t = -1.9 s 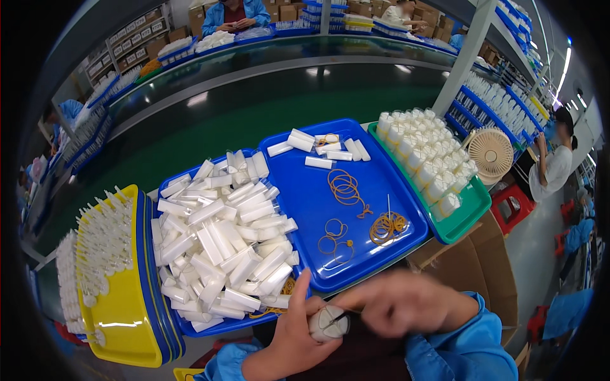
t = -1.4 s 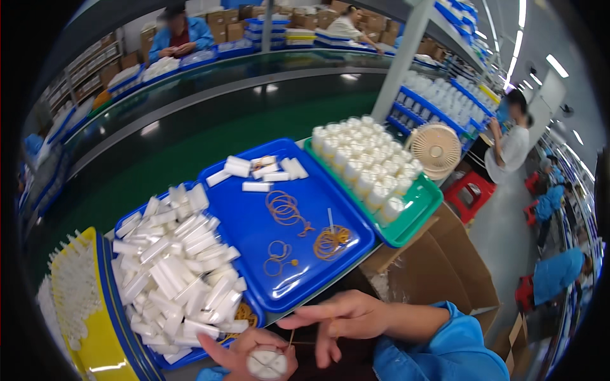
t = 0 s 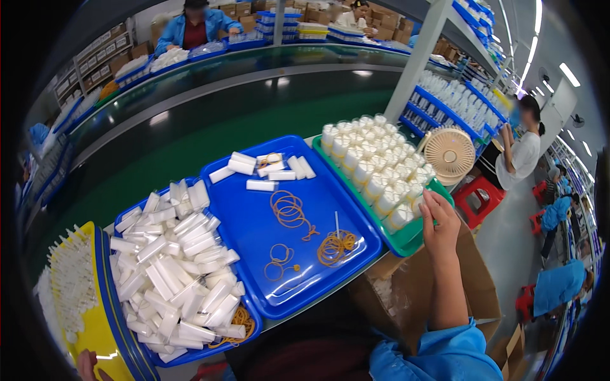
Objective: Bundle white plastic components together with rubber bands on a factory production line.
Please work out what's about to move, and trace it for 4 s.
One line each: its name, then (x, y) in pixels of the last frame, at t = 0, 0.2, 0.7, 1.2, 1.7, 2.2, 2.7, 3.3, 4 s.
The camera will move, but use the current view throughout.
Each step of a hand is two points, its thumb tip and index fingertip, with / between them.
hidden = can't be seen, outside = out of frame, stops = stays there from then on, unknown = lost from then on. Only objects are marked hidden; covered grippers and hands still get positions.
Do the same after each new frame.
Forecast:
bundle of white plastic tubes: (420, 205) (408, 206) stops
white pronged plastic base: hidden hidden (80, 333) (79, 339) (221, 370) (259, 356) (260, 376) (182, 366) (220, 346)
white plastic tube: (244, 159) (244, 159) (244, 159) (244, 176) (268, 242) (278, 300) (281, 344) (182, 336) (233, 324)
white plastic tube: hidden hidden hidden hidden hidden hidden hidden (149, 249) (203, 277)
right hand: (426, 206)/(427, 193) (424, 207)/(418, 194) (320, 194)/(317, 166) (248, 185)/(241, 165) (260, 252)/(248, 243) (270, 295)/(253, 277) (270, 347)/(268, 338) (168, 250)/(149, 241) (180, 267)/(188, 263)

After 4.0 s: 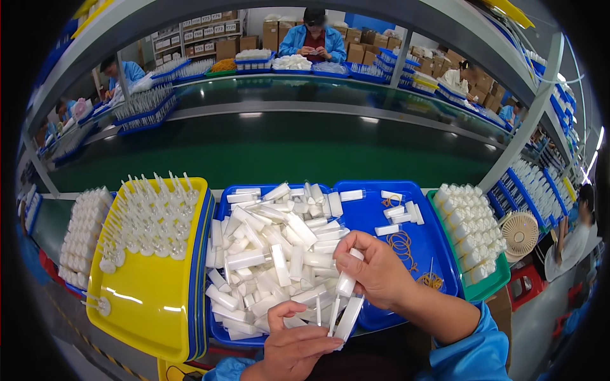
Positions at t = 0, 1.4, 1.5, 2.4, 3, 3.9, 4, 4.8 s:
white pronged plastic base: (330, 335) (303, 351) (308, 352) (333, 359) (310, 354) (306, 351) (316, 352) (341, 350)
white plastic tube: (348, 319) (319, 322) (328, 325) hidden hidden hidden hidden hidden
white plastic tube: (349, 272) (306, 323) (312, 324) (329, 333) hidden hidden hidden hidden
white plastic tube: hidden (317, 226) (325, 246) (363, 312) (325, 328) (319, 321) (333, 323) (360, 328)
white plastic tube: hidden hidden hidden hidden hidden (327, 244) (329, 257) (365, 292)
left hand: (335, 347)/(337, 343) (303, 354)/(295, 350) (310, 355)/(305, 352) (330, 359)/(338, 362) (313, 360)/(301, 352) (313, 351)/(307, 349) (323, 351)/(320, 350) (352, 353)/(347, 350)
right hand: (333, 258)/(335, 257) (308, 233)/(305, 200) (316, 242)/(314, 205) (365, 305)/(358, 296) (327, 321)/(322, 312) (321, 236)/(307, 217) (336, 254)/(321, 232) (363, 296)/(365, 279)

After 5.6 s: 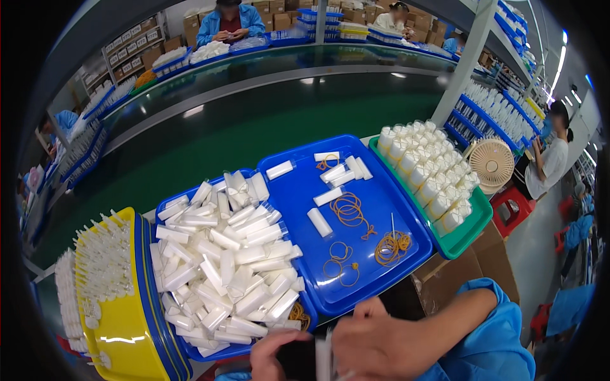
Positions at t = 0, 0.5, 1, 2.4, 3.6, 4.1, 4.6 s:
white pronged plastic base: (326, 373) (320, 376) (306, 366) (299, 326) (297, 323) (314, 334) (323, 323)
yellow rubber band: (339, 251) (339, 251) (336, 271) (338, 325) (309, 366) (339, 336) (350, 322)
left hand: outside/(282, 349) outside/(348, 379) (341, 375)/(331, 361) (333, 321)/(316, 311) (320, 320)/(237, 263) (337, 321)/(261, 309) (346, 335)/(271, 320)
right hand: outside/(344, 374) (345, 254)/(341, 244) (340, 262)/(342, 258) (344, 316)/(344, 309) outside (339, 348)/(300, 309) (365, 332)/(365, 297)

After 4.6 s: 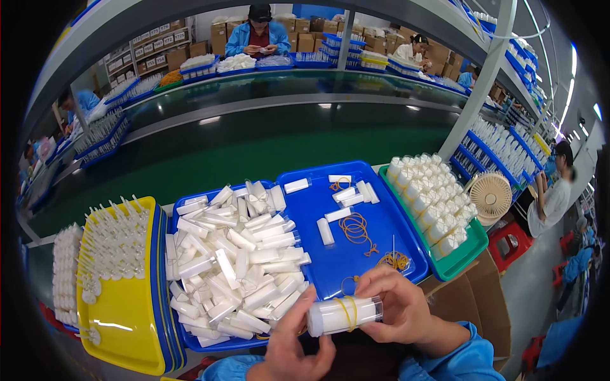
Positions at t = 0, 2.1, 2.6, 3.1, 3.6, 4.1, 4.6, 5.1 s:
white pronged plastic base: hidden (110, 262) (196, 342) (279, 331) (288, 330) (275, 343) (255, 341) (253, 329)
white plastic tube: hidden (263, 190) (255, 197) (292, 267) (310, 275) (296, 335) (261, 313) (256, 303)
left hand: (341, 335)/(281, 306) (114, 280)/(108, 272) (205, 352)/(181, 340) (279, 345)/(276, 339) (287, 339)/(286, 334) (285, 358)/(273, 344) (264, 347)/(248, 336) (260, 336)/(249, 327)
right hand: (360, 330)/(363, 298) (266, 196)/(260, 176) (256, 203)/(250, 185) (284, 273)/(283, 211) (291, 264)/(302, 258) (284, 335)/(291, 335) (257, 194)/(262, 182) (265, 207)/(255, 188)

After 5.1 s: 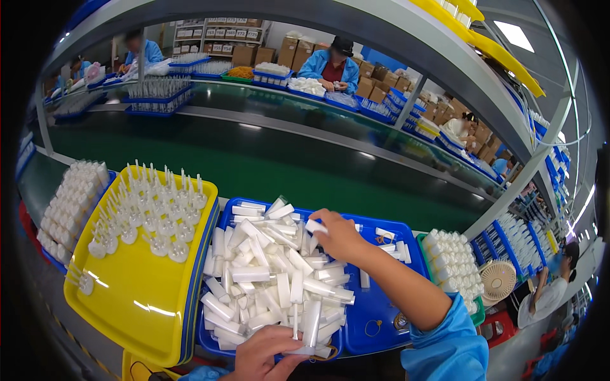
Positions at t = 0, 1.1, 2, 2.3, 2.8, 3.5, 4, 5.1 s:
white pronged plastic base: (300, 347) (324, 360) (294, 358) (310, 349) (321, 352) (311, 359) (306, 357) (345, 370)
white plastic tube: (311, 324) (336, 360) (310, 336) (329, 331) (341, 337) hidden hidden hidden
white plastic tube: (317, 228) (357, 326) (305, 334) (322, 327) (329, 330) hidden hidden hidden
white plastic tube: hidden hidden (284, 235) (329, 276) (343, 297) (329, 342) (316, 332) (364, 354)
white plastic tube: hidden hidden hidden hidden hidden hidden (281, 231) (375, 327)
left hand: (303, 354)/(298, 344) (320, 374)/(330, 375) (300, 364)/(290, 354) (306, 353)/(309, 350) (325, 360)/(327, 356) (315, 359)/(303, 352) (309, 360)/(297, 354) (344, 371)/(346, 366)
right hand: (317, 238)/(313, 217) (357, 323)/(351, 317) (288, 239)/(287, 228) (325, 260)/(316, 250) (342, 281)/(335, 275) (330, 338)/(320, 330) (287, 241)/(279, 225) (377, 316)/(375, 310)

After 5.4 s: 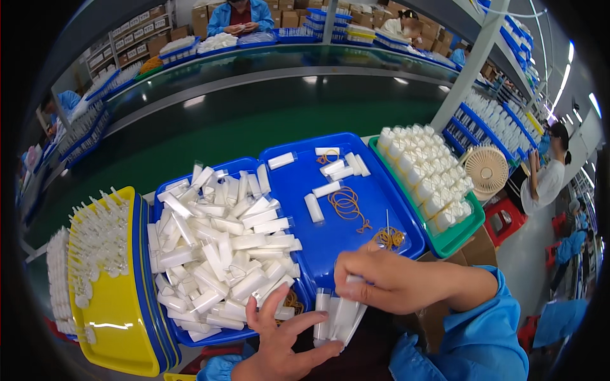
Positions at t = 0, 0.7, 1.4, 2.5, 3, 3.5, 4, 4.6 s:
white pronged plastic base: (329, 343) (326, 348) (297, 321) (362, 325) (342, 333) (467, 235) (469, 204) hidden
yellow rubber band: (343, 267) (343, 267) (351, 232) (373, 318) (367, 327) (469, 244) hidden hidden
left hand: (336, 349)/(337, 345) (349, 367)/(351, 344) (332, 318)/(319, 307) (360, 321)/(332, 262) (373, 331)/(322, 274) outside (98, 347)/(83, 323) (126, 297)/(118, 280)
right hand: (341, 293)/(344, 289) (353, 288)/(349, 274) (360, 238)/(366, 234) (409, 347)/(375, 309) (420, 327)/(404, 289) (476, 253)/(489, 237) (471, 196)/(473, 192) (337, 185)/(327, 178)

